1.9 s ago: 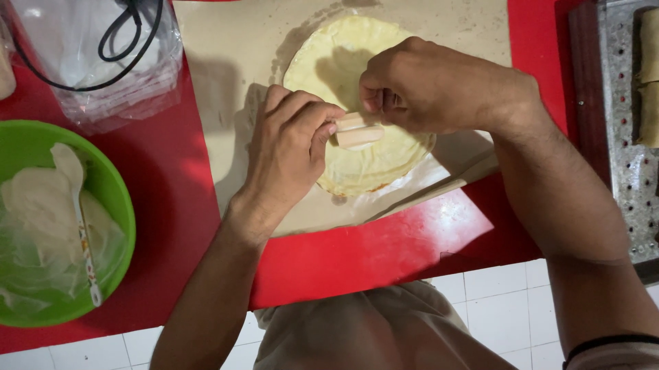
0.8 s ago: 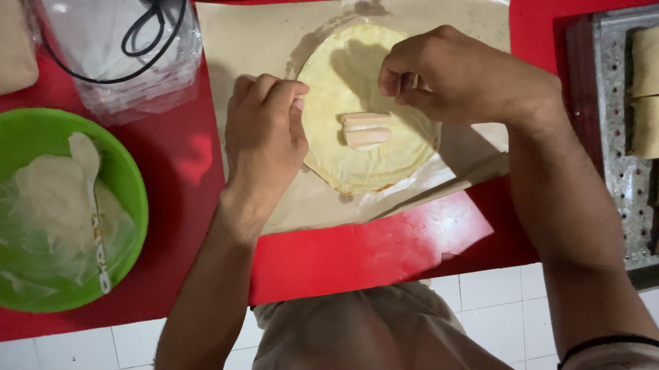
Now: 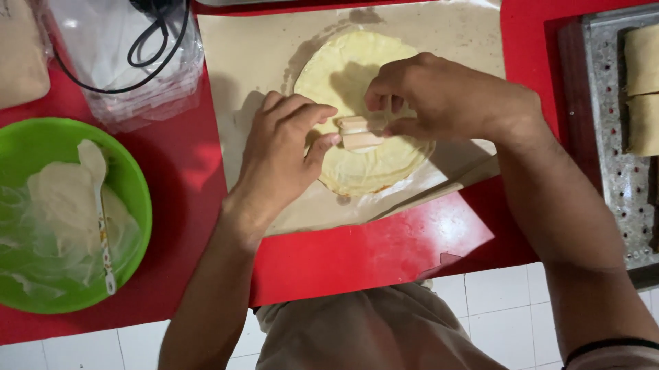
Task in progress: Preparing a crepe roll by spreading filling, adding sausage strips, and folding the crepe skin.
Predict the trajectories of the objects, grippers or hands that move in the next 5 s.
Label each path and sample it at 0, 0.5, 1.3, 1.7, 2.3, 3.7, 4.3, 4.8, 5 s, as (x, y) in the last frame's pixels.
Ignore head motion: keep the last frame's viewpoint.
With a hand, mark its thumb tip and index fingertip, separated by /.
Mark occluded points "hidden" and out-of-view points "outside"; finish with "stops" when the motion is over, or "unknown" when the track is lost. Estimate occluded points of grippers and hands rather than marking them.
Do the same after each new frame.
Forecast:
left hand: (333, 138)/(335, 113) (333, 123)/(347, 113) (334, 126)/(348, 123) (336, 129)/(347, 126) (331, 131)/(346, 123) (275, 121)/(281, 119) (274, 127)/(282, 119) (276, 122)/(284, 118) (283, 99)/(288, 96)
right hand: (390, 133)/(378, 117) (381, 123)/(382, 123) (391, 117)/(382, 120) (391, 119)/(382, 122) (393, 123)/(385, 129) (461, 160)/(461, 150) (453, 143)/(451, 141) (419, 175)/(419, 161) (344, 199)/(340, 186)

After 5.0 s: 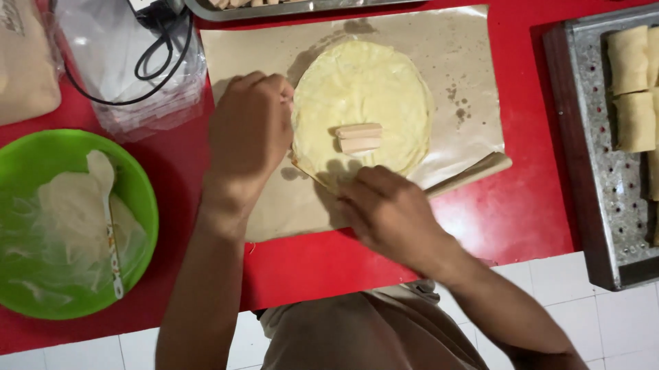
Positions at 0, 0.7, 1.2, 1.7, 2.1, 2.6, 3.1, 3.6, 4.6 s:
thin yellow crepe skin: (361, 116) (362, 116) (365, 115) (366, 114) (368, 113) (370, 112) (369, 112) (370, 111) (386, 110)
left hand: (283, 106)/(287, 103) (270, 83)/(304, 63) (266, 88)/(297, 75) (272, 81)/(313, 56) (272, 86)/(313, 63) (272, 79)/(309, 65) (282, 82)/(315, 60) (292, 83)/(302, 71) (309, 81)/(329, 67)
right hand: (344, 201)/(339, 188) (314, 185)/(335, 185) (328, 182)/(337, 184) (336, 185)/(337, 182) (341, 183)/(341, 178) (347, 177)/(349, 176) (349, 173)/(349, 176) (349, 173)/(349, 176) (365, 184)/(356, 182)

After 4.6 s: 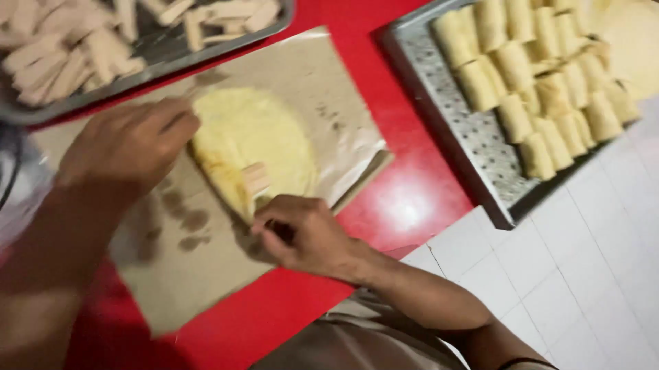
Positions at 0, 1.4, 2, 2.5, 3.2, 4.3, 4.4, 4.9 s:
thin yellow crepe skin: (253, 152) (260, 157) (260, 156) (256, 158) (244, 168) stops
left hand: (173, 146)/(187, 128) (187, 129)/(214, 112) (189, 138)/(220, 112) (183, 140)/(215, 120) (254, 222)/(222, 225) (238, 228)/(240, 236) stops
right hand: (260, 228)/(252, 230) (268, 223)/(270, 228) (273, 220)/(279, 225) (257, 202)/(282, 195) (249, 133)/(260, 130) (190, 103)/(187, 103) (189, 100)/(186, 104) (213, 96)/(186, 102)

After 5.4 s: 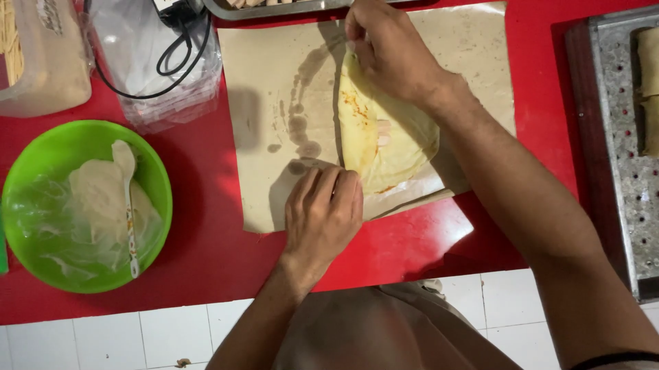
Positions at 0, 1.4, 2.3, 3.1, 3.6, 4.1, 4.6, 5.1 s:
left hand: (345, 171)/(348, 189) (375, 151)/(363, 167) (373, 145)/(370, 154) (379, 140)/(372, 155) (375, 139)/(374, 158) (366, 161)/(372, 167) (373, 180)/(367, 187) (375, 182)/(375, 193)
right hand: (376, 44)/(360, 44) (354, 33)/(352, 26) (351, 40)/(357, 33) (354, 38)/(347, 25) (356, 42)/(353, 35) (370, 48)/(359, 50) (367, 38)/(359, 37) (372, 26)/(387, 36)

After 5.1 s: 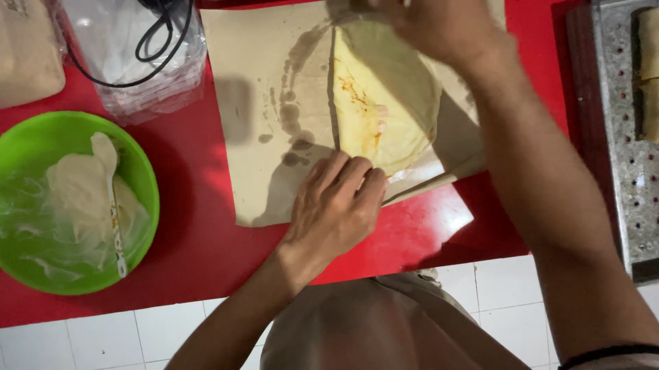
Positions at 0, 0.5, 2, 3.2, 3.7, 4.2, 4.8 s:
thin yellow crepe skin: (383, 101) (382, 94) (375, 97) (361, 100) stops
left hand: (373, 171)/(373, 183) (437, 145)/(420, 138) (412, 139)/(409, 151) (377, 160)/(379, 154) (372, 163)/(372, 156) (343, 130)/(340, 138) (332, 43)/(338, 22)
right hand: (366, 5)/(382, 16) (431, 26)/(429, 34) (403, 22)/(401, 21) (359, 20)/(370, 29) (357, 34)/(359, 32) (390, 22)/(382, 22) (382, 25)/(368, 30)

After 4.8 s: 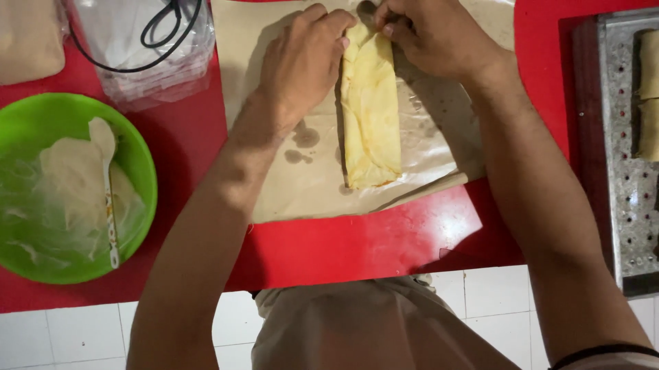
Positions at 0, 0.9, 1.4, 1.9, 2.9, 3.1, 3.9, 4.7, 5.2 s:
left hand: (344, 42)/(351, 21) (336, 25)/(347, 34) (326, 27)/(343, 32) (337, 26)/(344, 30) (343, 45)/(348, 22) (345, 51)/(344, 25) (386, 158)/(377, 152) (347, 168)/(349, 180) (364, 162)/(372, 152)
right hand: (394, 27)/(380, 31) (411, 25)/(389, 28) (396, 31)/(389, 33) (396, 33)/(388, 29) (402, 31)/(398, 28) (401, 31)/(400, 29) (401, 60)/(390, 46) (393, 176)/(393, 166) (390, 182)/(388, 173)

